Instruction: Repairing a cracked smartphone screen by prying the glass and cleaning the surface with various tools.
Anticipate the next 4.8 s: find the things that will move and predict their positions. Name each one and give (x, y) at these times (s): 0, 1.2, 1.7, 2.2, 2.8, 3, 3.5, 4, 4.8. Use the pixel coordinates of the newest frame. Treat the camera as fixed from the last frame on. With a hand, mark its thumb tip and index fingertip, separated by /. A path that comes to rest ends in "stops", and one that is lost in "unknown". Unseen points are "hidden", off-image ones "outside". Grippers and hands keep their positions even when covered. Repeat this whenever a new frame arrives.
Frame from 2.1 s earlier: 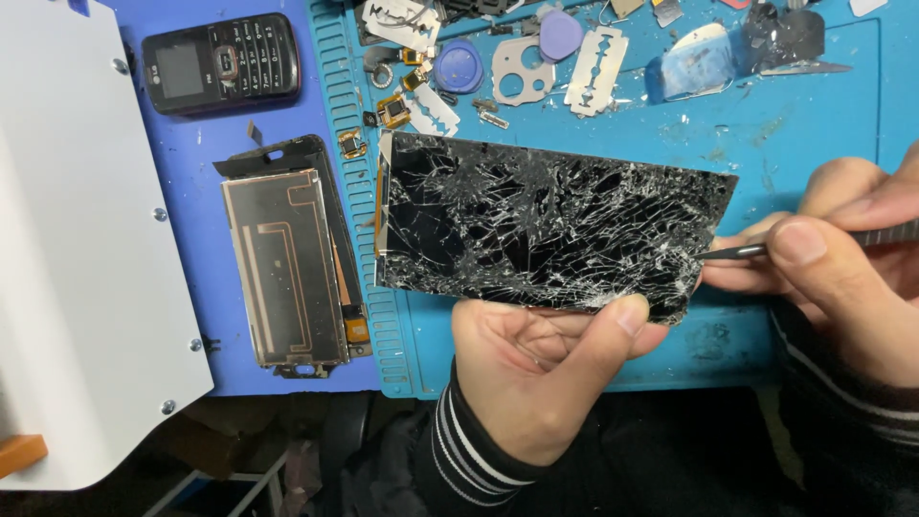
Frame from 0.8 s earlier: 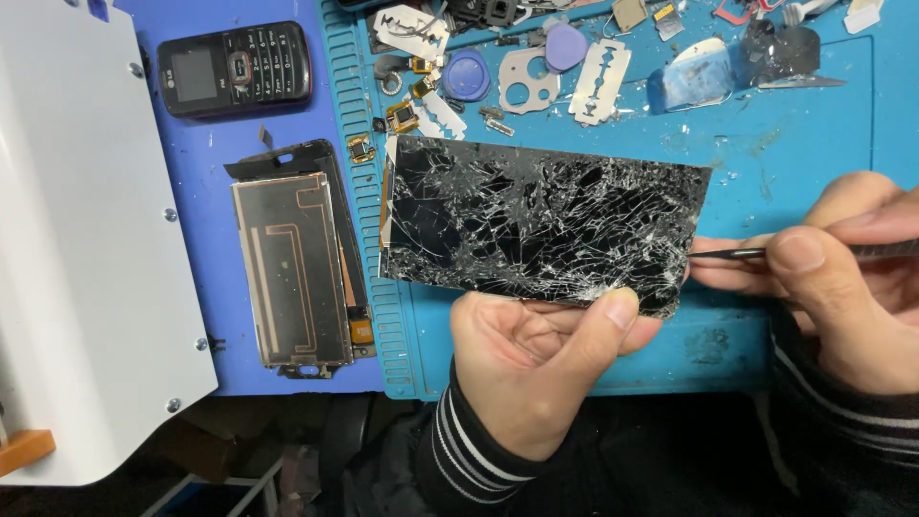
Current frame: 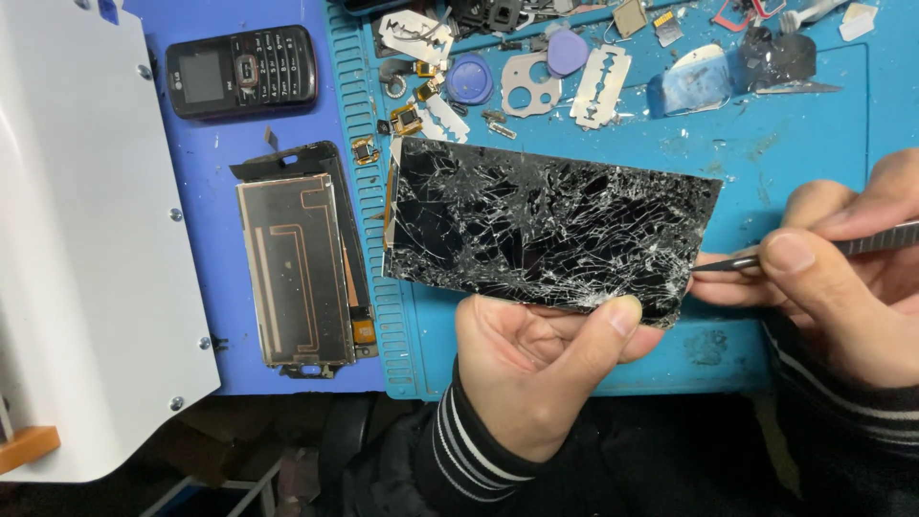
metal tweezers: (833, 248) (841, 248) (844, 261) (845, 262) (851, 249) stops
left hand: (622, 321)/(624, 283) (628, 321)/(630, 307) (627, 317)/(626, 309) (631, 322)/(630, 315) (631, 327)/(636, 306) (626, 325)/(632, 309) (628, 320)/(632, 303) (624, 320)/(629, 295) (621, 327)/(635, 295)
right hand: (794, 248)/(839, 206) (802, 248)/(849, 207) (805, 252)/(823, 234) (807, 257)/(852, 213) (804, 250)/(859, 203) (794, 250)/(860, 207) (805, 249)/(850, 209) (808, 245)/(858, 207) (818, 250)/(857, 205)

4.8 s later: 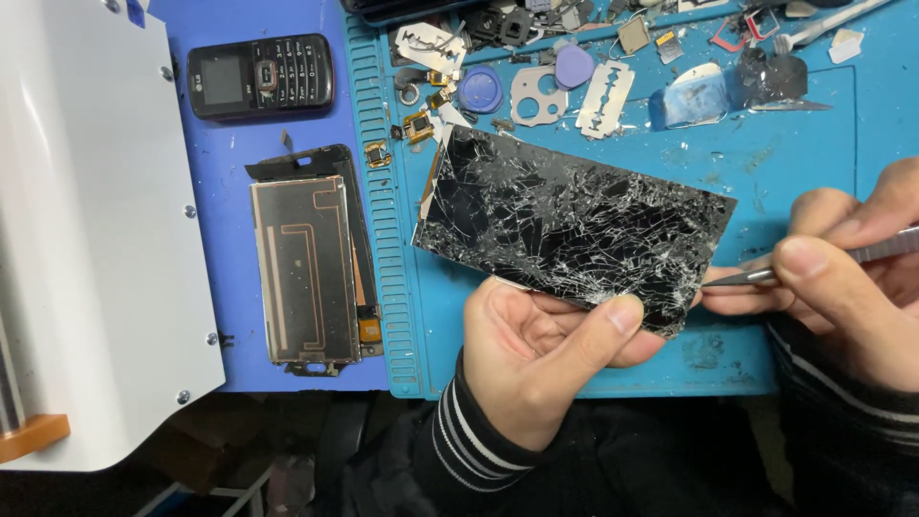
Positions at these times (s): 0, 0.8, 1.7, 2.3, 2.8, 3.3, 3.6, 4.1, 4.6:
shattered black phone screen: (569, 230) (566, 229) (563, 224) (561, 225) (557, 225) (555, 225) (560, 223) (549, 217) (553, 218)
left hand: (624, 322)/(637, 293) (624, 321)/(632, 293) (631, 315)/(636, 304) (630, 316)/(635, 297) (629, 314)/(633, 298) (626, 311)/(627, 290) (621, 315)/(626, 293) (615, 308)/(616, 282) (618, 307)/(618, 279)
right hand: (810, 256)/(846, 213) (802, 253)/(848, 211) (807, 242)/(849, 208) (795, 252)/(843, 214) (785, 253)/(839, 216) (783, 258)/(836, 221) (802, 249)/(842, 210) (811, 240)/(849, 206) (787, 248)/(842, 211)

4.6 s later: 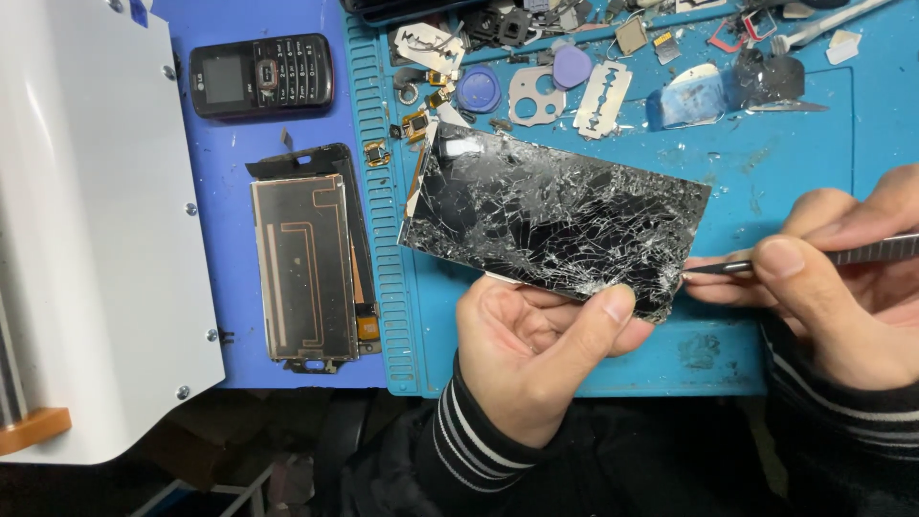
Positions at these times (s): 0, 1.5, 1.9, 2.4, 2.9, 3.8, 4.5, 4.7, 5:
shattered black phone screen: (550, 221) (555, 222) (554, 222) (547, 220) (551, 222) (555, 219) (552, 218) (558, 233) (541, 188)
metal tweezers: (826, 258) (834, 249) (823, 258) (820, 257) (826, 250) (827, 253) (832, 255) (832, 258) (837, 206)
left hand: (614, 310)/(614, 282) (619, 312)/(620, 290) (615, 312)/(616, 290) (614, 309)/(615, 286) (616, 309)/(619, 289) (628, 307)/(633, 285) (622, 303)/(610, 271) (614, 300)/(594, 268) (616, 257)/(614, 223)
right hand: (781, 252)/(835, 216) (794, 250)/(837, 219) (770, 265)/(819, 229) (771, 260)/(824, 225) (773, 255)/(826, 223) (785, 250)/(836, 210) (770, 261)/(810, 252) (753, 251)/(780, 268) (756, 208)/(786, 212)

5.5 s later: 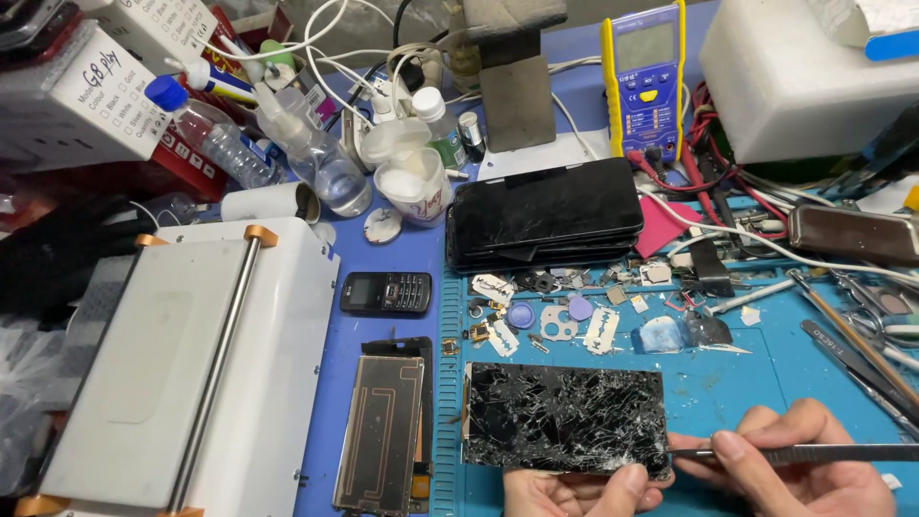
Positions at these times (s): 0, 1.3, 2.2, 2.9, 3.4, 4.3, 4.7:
metal tweezers: (798, 454) (812, 463) (800, 470) stops
left hand: (625, 469)/(605, 433) (622, 469)/(617, 440) (627, 472)/(627, 464) (621, 476)/(624, 459) (625, 487)/(628, 468) (624, 484)/(621, 457) (622, 480)/(623, 456)
right hand: (731, 443)/(760, 455) (738, 457)/(758, 447) (787, 450)/(767, 450) (769, 459)/(777, 433) (768, 460)/(778, 437) (765, 453)/(764, 437) (771, 455)/(780, 434)

